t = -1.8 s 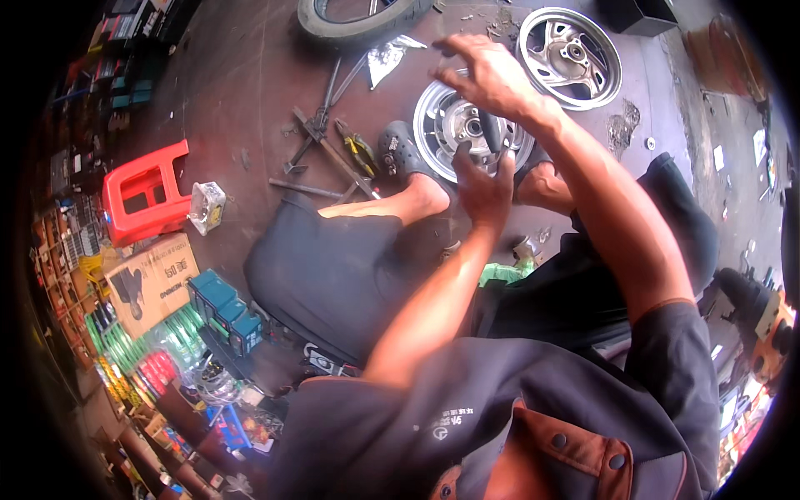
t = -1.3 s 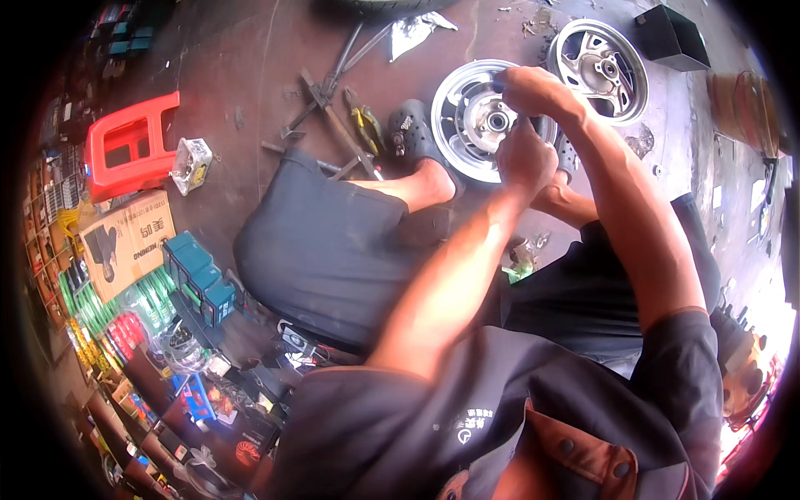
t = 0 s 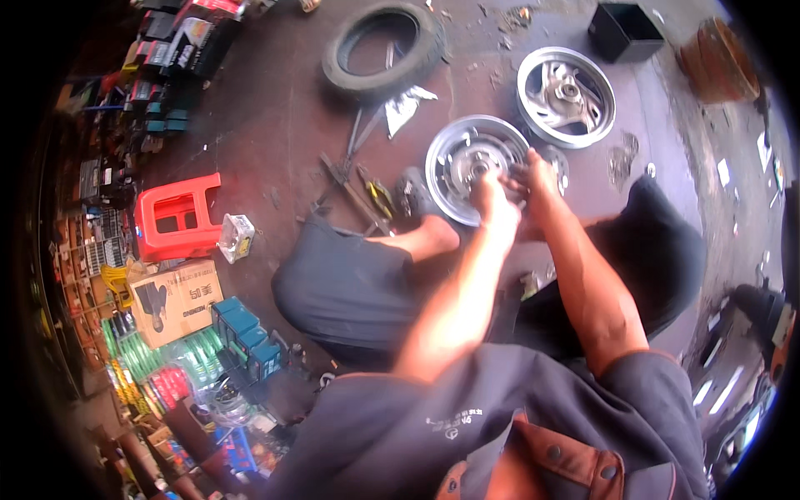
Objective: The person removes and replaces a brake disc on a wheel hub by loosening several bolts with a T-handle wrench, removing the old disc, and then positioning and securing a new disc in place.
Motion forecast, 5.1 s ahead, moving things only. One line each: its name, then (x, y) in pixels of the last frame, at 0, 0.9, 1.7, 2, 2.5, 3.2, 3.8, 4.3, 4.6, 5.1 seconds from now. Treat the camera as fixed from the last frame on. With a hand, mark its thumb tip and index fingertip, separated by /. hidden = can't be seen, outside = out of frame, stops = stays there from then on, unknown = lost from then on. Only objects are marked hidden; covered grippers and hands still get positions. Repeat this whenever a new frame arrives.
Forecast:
T-handle wrench with black grip: (512, 185) (484, 207) (447, 210) (448, 206) (458, 177) (465, 177) (449, 171) (462, 165) (447, 170) (447, 173)
left hand: (497, 164)/(496, 170) (485, 171)/(485, 175) (454, 190)/(453, 178) (455, 177)/(457, 176) (452, 184)/(460, 165) (453, 171)/(450, 151) (459, 182)/(463, 166) (468, 164)/(471, 152) (471, 164)/(471, 153) (471, 174)/(464, 162)
right hand: (525, 146)/(523, 154) (503, 160)/(506, 163) (499, 164)/(496, 164) (501, 164)/(500, 165) (459, 178)/(453, 168) (464, 174)/(464, 175) (465, 168)/(452, 144) (459, 153)/(471, 126) (452, 172)/(446, 132) (446, 190)/(437, 164)

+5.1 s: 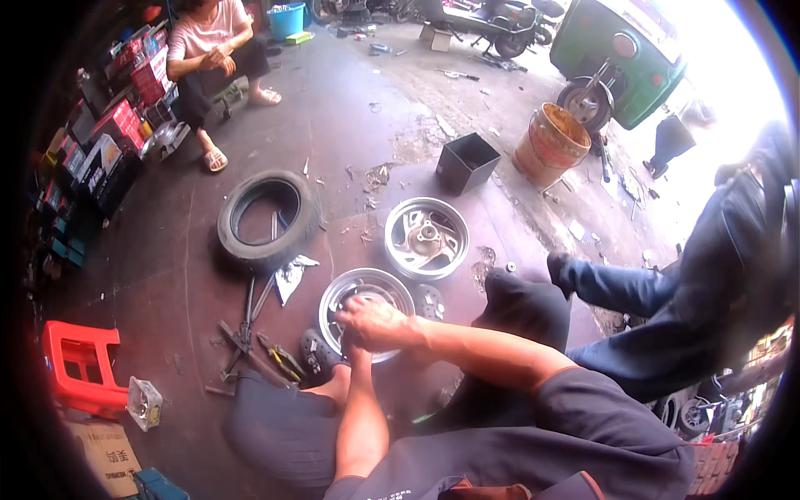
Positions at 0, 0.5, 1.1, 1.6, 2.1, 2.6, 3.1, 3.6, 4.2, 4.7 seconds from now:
T-handle wrench with black grip: (350, 321) (360, 315) (359, 308) (354, 311) (371, 303) (347, 298) (352, 307) (369, 306) (364, 307) (356, 315)
left hand: (368, 319)/(359, 311) (367, 308)/(363, 295) (367, 305)/(365, 302) (366, 302)/(353, 291) (387, 304)/(378, 294) (362, 304)/(353, 299) (357, 309)/(358, 302) (384, 307)/(367, 292) (376, 307)/(371, 303) (382, 311)/(367, 303)
right hand: (357, 333)/(345, 312) (362, 317)/(355, 289) (362, 315)/(353, 303) (361, 319)/(352, 316) (384, 316)/(378, 307) (359, 320)/(353, 312) (354, 312)/(356, 301) (363, 315)/(363, 299) (364, 309)/(366, 298) (357, 312)/(370, 309)

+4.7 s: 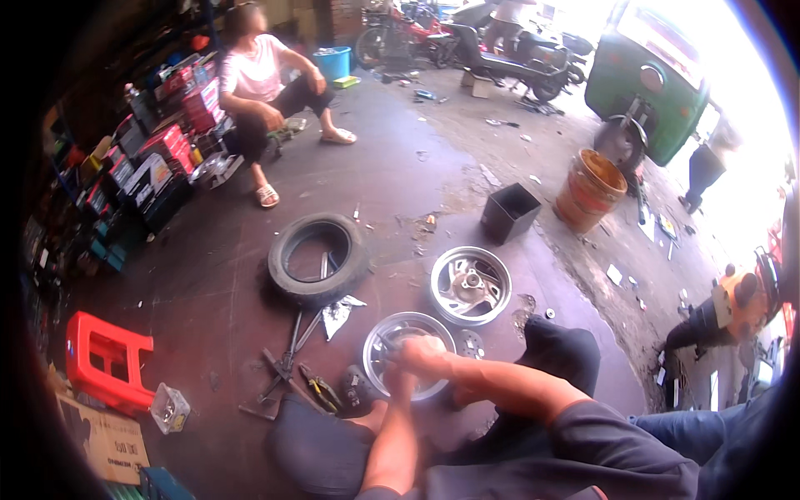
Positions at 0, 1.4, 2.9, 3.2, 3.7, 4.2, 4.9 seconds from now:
T-handle wrench with black grip: (399, 355) (403, 355) (404, 357) (407, 350) (411, 379) (397, 366) (407, 373)
left hand: (424, 354)/(410, 346) (416, 353)/(412, 348) (390, 354)/(399, 353) (399, 341)/(404, 347) (409, 355)/(407, 355) (411, 362)/(409, 359) (412, 354)/(409, 349)
right hand: (401, 352)/(413, 350) (415, 364)/(401, 349) (416, 357)/(400, 351) (418, 349)/(408, 327) (416, 338)/(428, 329) (413, 340)/(425, 327) (420, 343)/(426, 327)

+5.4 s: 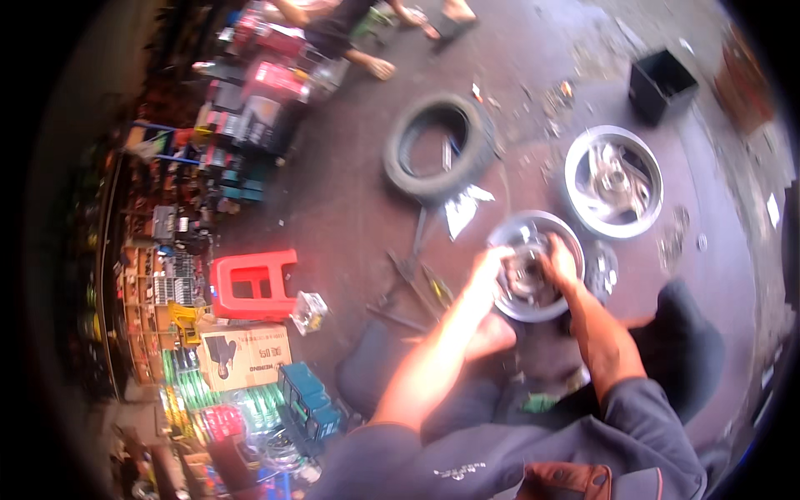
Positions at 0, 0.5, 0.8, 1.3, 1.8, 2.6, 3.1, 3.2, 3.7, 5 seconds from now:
T-handle wrench with black grip: (512, 265) (528, 252) (494, 257) (505, 261) (525, 257) (535, 255) (531, 255) (514, 253) (499, 250) (512, 272)
left hand: (506, 249)/(508, 254) (518, 263)/(518, 232) (496, 269)/(505, 255) (489, 253)/(486, 248) (527, 205)/(536, 197) (548, 250)/(537, 231) (537, 255)/(541, 262) (531, 257)/(537, 261) (530, 249)/(528, 247) (525, 265)/(524, 263)
right hand: (537, 253)/(543, 231) (541, 240)/(553, 220) (489, 259)/(494, 233) (516, 271)/(517, 259) (523, 257)/(538, 229) (518, 254)/(522, 242) (515, 245)/(519, 240) (503, 245)/(498, 240) (501, 237)/(501, 235) (555, 250)/(563, 241)

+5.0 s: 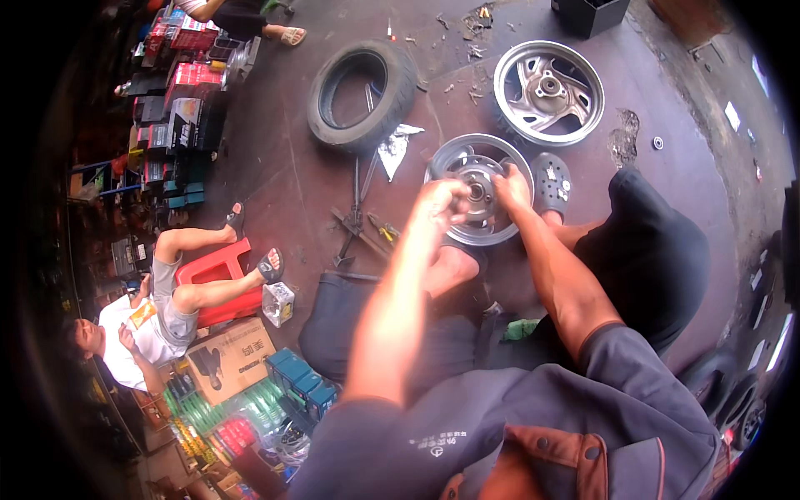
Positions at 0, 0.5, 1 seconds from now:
T-handle wrench with black grip: (455, 200) (458, 190) (477, 198)
left hand: (466, 190)/(466, 188) (442, 187)/(456, 187) (471, 178)/(474, 175)

